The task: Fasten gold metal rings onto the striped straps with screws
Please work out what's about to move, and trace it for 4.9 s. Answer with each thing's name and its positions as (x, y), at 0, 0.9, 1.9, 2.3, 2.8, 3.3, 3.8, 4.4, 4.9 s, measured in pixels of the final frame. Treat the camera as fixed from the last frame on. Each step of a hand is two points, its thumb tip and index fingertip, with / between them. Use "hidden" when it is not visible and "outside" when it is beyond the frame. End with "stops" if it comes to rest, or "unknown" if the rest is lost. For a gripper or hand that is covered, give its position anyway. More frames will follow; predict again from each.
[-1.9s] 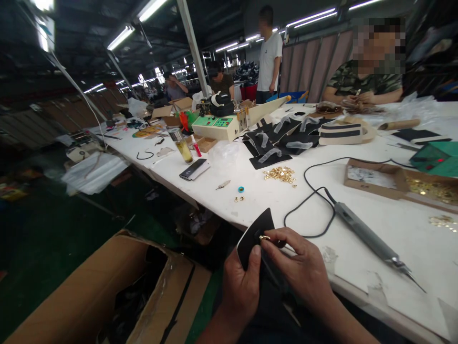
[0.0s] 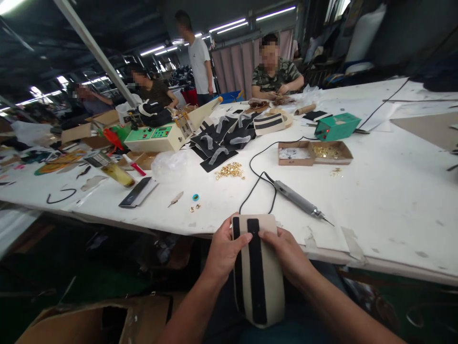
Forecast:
beige and black striped panel with strap: (258, 269) (262, 264) (263, 256) (267, 240) (268, 238) (261, 265) stops
left hand: (251, 232)/(242, 215) (260, 229)/(259, 222) (257, 222)/(258, 212) (261, 223)/(262, 219) (261, 222)/(262, 218) (264, 229)/(263, 224) stops
right hand: (260, 231)/(253, 233) (267, 226)/(270, 231) (267, 222)/(265, 219) (267, 216)/(268, 212) (357, 179)/(359, 180) (360, 183)/(363, 184) (363, 183)/(362, 185) (264, 225)/(266, 227) (266, 226)/(266, 227)

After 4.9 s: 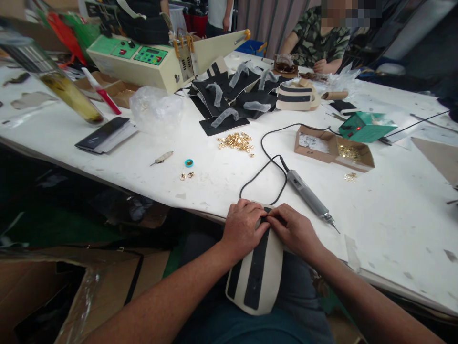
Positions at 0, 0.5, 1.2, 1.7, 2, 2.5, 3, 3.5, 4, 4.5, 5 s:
gray electric screwdriver: (309, 196) (309, 196) (327, 170) (324, 176) (316, 182) (312, 184) (310, 186) (314, 189) (312, 185) (310, 155) (319, 191)
right hand: (271, 218)/(269, 219) (270, 214)/(271, 219) (329, 168)/(318, 173) (297, 182)/(300, 185) (282, 191)/(285, 197) (277, 193)/(280, 199) (275, 199)/(280, 203) (280, 201)/(285, 202) (280, 198)/(286, 202) (296, 168)/(296, 169) (294, 216)/(299, 201)

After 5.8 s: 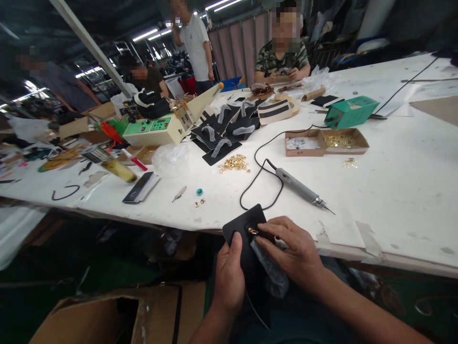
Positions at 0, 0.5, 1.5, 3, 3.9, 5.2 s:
beige and black striped panel with strap: (250, 258) (259, 266) (246, 266) (257, 262) (257, 262) (254, 258)
gray electric screwdriver: (300, 187) (300, 187) (300, 187) (270, 185) (274, 179) hidden
gold flat-head screw: hidden hidden (238, 222) (251, 225) hidden hidden
left hand: (238, 232)/(246, 226) (247, 230)/(258, 224) (231, 237)/(219, 217) (247, 228)/(245, 229) (255, 226)/(252, 222) (255, 225)/(251, 223)
right hand: (261, 239)/(257, 227) (270, 238)/(254, 238) (254, 239)/(241, 224) (249, 197)/(257, 192) (254, 188)/(264, 192) unknown

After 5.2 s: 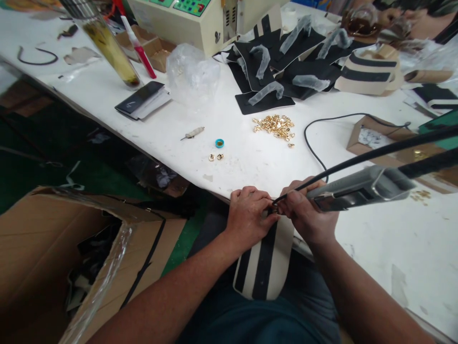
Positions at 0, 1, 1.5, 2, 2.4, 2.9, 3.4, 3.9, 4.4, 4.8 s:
beige and black striped panel with strap: (264, 251) (264, 251) (265, 258) (266, 263) (235, 287) (201, 245) (201, 236) (241, 252) (275, 267) (277, 271)
gray electric screwdriver: hidden (347, 195) (384, 156) (355, 199) stops
gold metal ring: hidden hidden hidden hidden hidden (220, 264) (212, 256) hidden hidden hidden
gold metal ring: (220, 157) (220, 157) (220, 157) (220, 157) (220, 157) (220, 157) (219, 160) (238, 222) (278, 248) (279, 251)
gold flat-head screw: hidden hidden hidden (274, 217) (272, 244) hidden hidden hidden hidden hidden
left hand: (280, 216)/(274, 211) (280, 217)/(273, 211) (278, 220)/(277, 214) (271, 224)/(277, 214) (239, 220)/(255, 218) (176, 223)/(186, 221) (184, 218)/(197, 210) (228, 233)/(236, 216) (265, 254)/(266, 231) (269, 263)/(270, 238)

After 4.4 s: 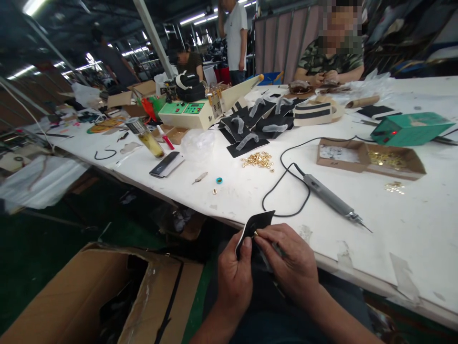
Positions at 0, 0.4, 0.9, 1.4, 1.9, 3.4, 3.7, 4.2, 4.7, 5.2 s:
beige and black striped panel with strap: (256, 247) (258, 249) (259, 250) (259, 249) (259, 250) (285, 275) (288, 314) (289, 289) (294, 283) (299, 276)
gold metal ring: (255, 233) (257, 236) (259, 238) (259, 241) (262, 242) hidden hidden hidden hidden hidden
gold flat-head screw: hidden hidden hidden hidden hidden hidden outside (285, 319) (290, 305) (296, 293)
left hand: (248, 239)/(253, 229) (250, 244)/(255, 232) (252, 252)/(256, 234) (252, 254)/(254, 236) (252, 253)/(256, 241) (288, 332)/(268, 256) (283, 263)/(268, 240) (293, 236)/(281, 214) (287, 232)/(283, 219) (284, 232)/(283, 219)
right hand: (260, 238)/(256, 235) (261, 240)/(258, 238) (262, 241)/(264, 244) (263, 243)/(262, 245) (266, 244)/(266, 247) (283, 279)/(279, 269) (301, 271)/(282, 255) (298, 236)/(292, 238) (295, 229)/(299, 236) (296, 230)/(301, 233)

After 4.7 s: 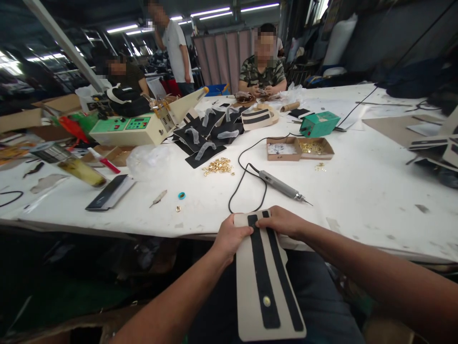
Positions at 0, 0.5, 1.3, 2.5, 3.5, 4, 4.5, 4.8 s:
beige and black striped panel with strap: (266, 277) (271, 268) (270, 270) (265, 267) (261, 233) (260, 247) (262, 266) (264, 268)
gold flat-head screw: (266, 301) (271, 286) (269, 288) (265, 284) hidden hidden (265, 285) (265, 284)
left hand: (253, 231)/(248, 220) (252, 231)/(249, 219) (252, 230)/(248, 220) (252, 226)/(244, 208) (249, 224)/(248, 216) (252, 223)/(252, 217) (255, 228)/(253, 221) (256, 228)/(253, 221)
right hand: (259, 226)/(264, 231) (261, 226)/(266, 227) (260, 225)/(264, 227) (260, 222)/(262, 221) (339, 169)/(337, 169) (339, 170)/(340, 173) (332, 166)/(333, 170) (260, 219)/(264, 225)

